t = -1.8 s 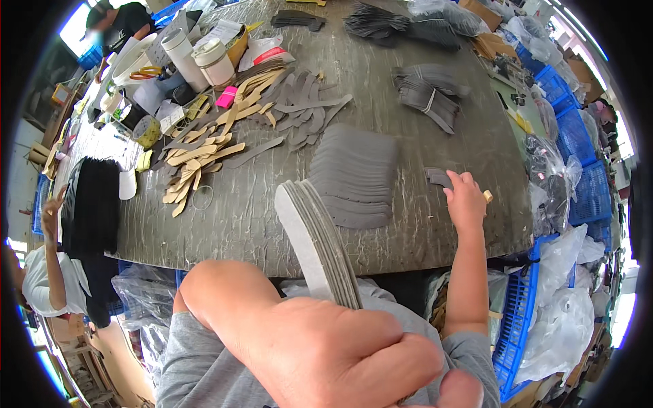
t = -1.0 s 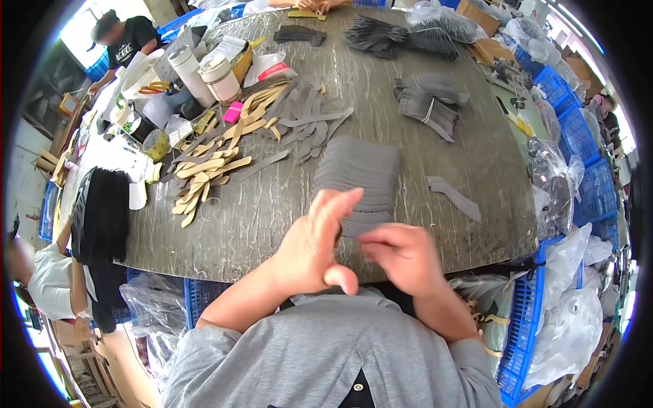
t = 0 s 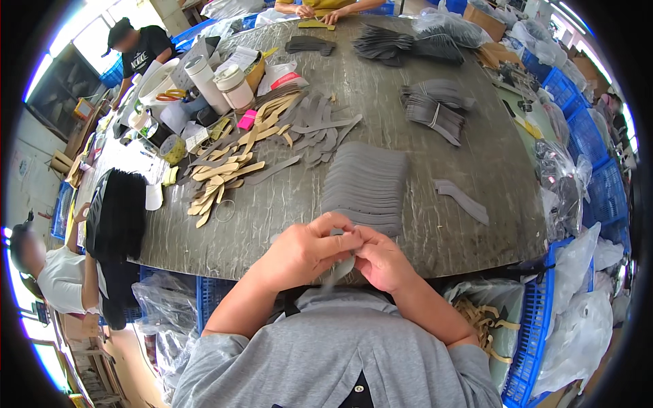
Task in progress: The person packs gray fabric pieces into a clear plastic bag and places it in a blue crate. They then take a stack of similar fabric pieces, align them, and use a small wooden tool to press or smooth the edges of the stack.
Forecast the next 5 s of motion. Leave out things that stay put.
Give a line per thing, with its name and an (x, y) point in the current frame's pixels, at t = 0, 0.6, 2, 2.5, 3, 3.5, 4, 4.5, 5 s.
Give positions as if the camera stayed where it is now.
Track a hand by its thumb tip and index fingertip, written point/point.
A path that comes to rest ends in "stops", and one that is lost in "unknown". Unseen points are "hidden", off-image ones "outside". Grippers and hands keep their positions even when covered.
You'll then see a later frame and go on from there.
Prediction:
stack of gray curved strips: (276, 240) (246, 273) hidden hidden hidden hidden hidden hidden hidden
gray adhesive strip: (340, 269) (291, 208) (352, 238) stops
tan backing paper: hidden (424, 220) hidden (402, 229) (401, 230) hidden hidden hidden (418, 266)
left hand: (346, 255)/(351, 240) (250, 227)/(247, 222) (317, 242)/(314, 240) stops
right hand: (353, 243)/(351, 245) (368, 221)/(364, 196) (385, 230)/(390, 222) (385, 235)/(391, 227) (385, 236)/(390, 229) (385, 238)/(391, 233) (386, 239)/(391, 235) (379, 241)/(380, 227) (364, 271)/(366, 247)

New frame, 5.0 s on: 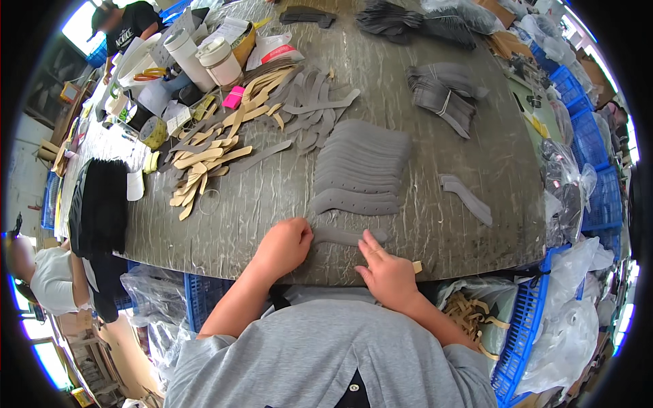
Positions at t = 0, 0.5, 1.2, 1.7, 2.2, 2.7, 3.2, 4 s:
stack of gray curved strips: hidden hidden (282, 246) (279, 262) (277, 274) (275, 283) (273, 290) hidden
gray adhesive strip: (347, 237) (349, 237) (467, 197) stops
gray perforated fabric piece: (347, 239) (349, 239) (467, 199) stops
gray adhesive strip: hidden hidden hidden (332, 247) (331, 224) (348, 235) stops
gray perforated fabric piece: (356, 204) (356, 204) (356, 204) (356, 204) (356, 204) (356, 204) (356, 204) (348, 237)
tan backing paper: hidden hidden hidden (350, 271) (449, 206) (401, 256) (403, 260) hidden
left hand: (309, 235)/(305, 233) (306, 234)/(309, 216) (363, 283)/(364, 216) (334, 226)/(342, 216) (287, 230)/(283, 231) (307, 235)/(304, 240) (310, 240)/(303, 242) (312, 239)/(305, 238)
right hand: (359, 269)/(363, 245) (395, 235)/(398, 226) (332, 250)/(329, 248) (353, 232)/(352, 236) (483, 194)/(481, 202) (386, 233)/(392, 232) (383, 229)/(390, 225) (385, 229)/(388, 222)

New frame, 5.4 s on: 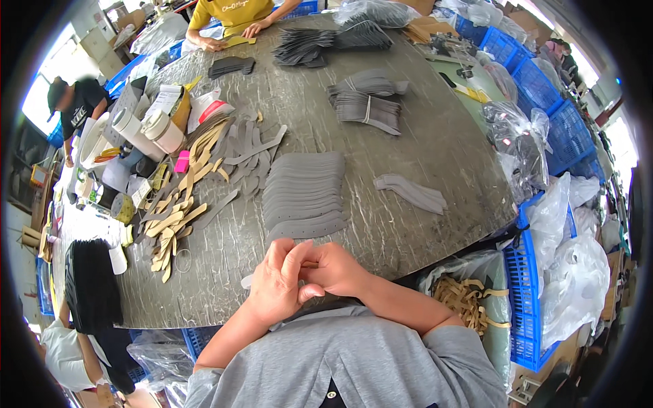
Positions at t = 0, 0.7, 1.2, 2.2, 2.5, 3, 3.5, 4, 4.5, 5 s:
stack of gray curved strips: (248, 282) (244, 259) (227, 298) hidden hidden hidden hidden hidden hidden hidden
gray adhesive strip: hidden (313, 291) (259, 236) (305, 245) (307, 248) (308, 248) (307, 248) (306, 248) (296, 249) (401, 184)
gray perforated fabric piece: (307, 228) (307, 228) (307, 228) (307, 228) (307, 228) (307, 228) (307, 228) (303, 251) (294, 251) (401, 186)
left hand: (328, 296)/(307, 242) (307, 266)/(312, 260) (229, 255)/(226, 253) (268, 255)/(267, 257) (271, 254)/(269, 255) (274, 257)/(271, 257) (273, 258)/(271, 259) (274, 257)/(271, 257) (272, 258)/(269, 256) (274, 257)/(262, 235)
right hand: (295, 276)/(291, 272) (332, 250)/(319, 249) (461, 274)/(466, 276) (338, 237)/(341, 235) (340, 241)/(342, 240) (340, 240)/(343, 237) (338, 241)/(341, 237) (337, 247)/(330, 236) (309, 267)/(295, 251) (394, 190)/(391, 179)

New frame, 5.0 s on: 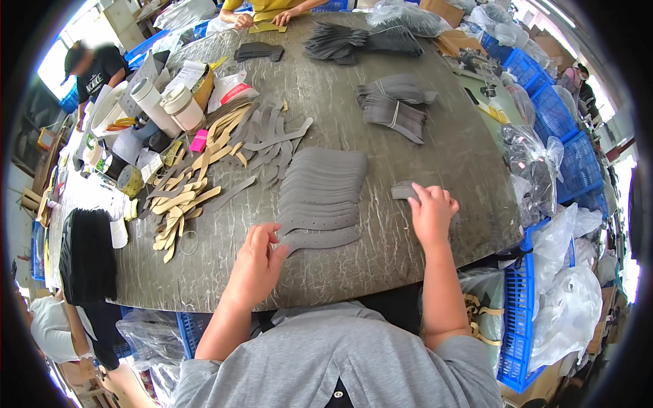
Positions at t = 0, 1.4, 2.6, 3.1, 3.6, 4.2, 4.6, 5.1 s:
gray adhesive strip: hidden (308, 266) (315, 253) (316, 255) (316, 256) (310, 257) (417, 195) (427, 203)
gray perforated fabric piece: (321, 240) (321, 240) (321, 240) (321, 240) (307, 259) (308, 261) (417, 197) (427, 205)
tan backing paper: hidden (325, 247) (376, 280) (378, 281) (376, 284) hidden hidden hidden
left hand: (286, 251)/(277, 227) (290, 261)/(294, 258) (278, 261)/(275, 259) (281, 261)/(278, 262) (280, 261)/(277, 261) (289, 263)/(287, 260) (304, 258)/(295, 238) (337, 308)/(325, 246)
right hand: (410, 198)/(410, 187) (333, 231)/(334, 236) (349, 251)/(352, 248) (350, 252)/(355, 248) (351, 253)/(354, 247) (320, 264)/(315, 251) (414, 206)/(414, 201) (303, 276)/(299, 273)

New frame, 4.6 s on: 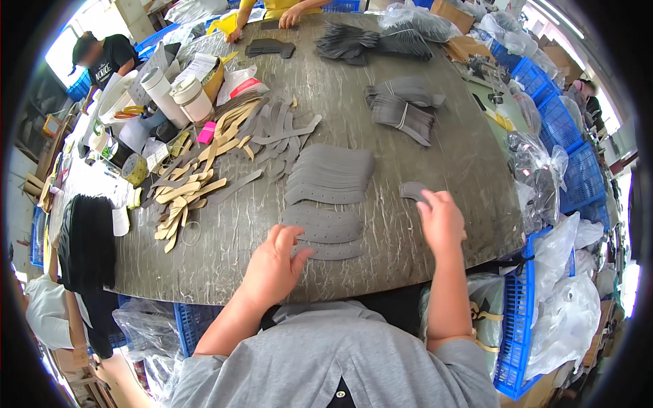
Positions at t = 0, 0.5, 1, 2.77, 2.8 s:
gray adhesive strip: hidden hidden (317, 276) (321, 250) (321, 250)
left hand: (308, 253)/(300, 231) (339, 304)/(330, 240) (311, 258)/(317, 247) (285, 254)/(280, 252) (285, 254)/(280, 252)
right hand: (419, 206)/(420, 201) (306, 270)/(302, 267) (326, 252)/(319, 255) (355, 248)/(358, 241) (353, 250)/(355, 243)

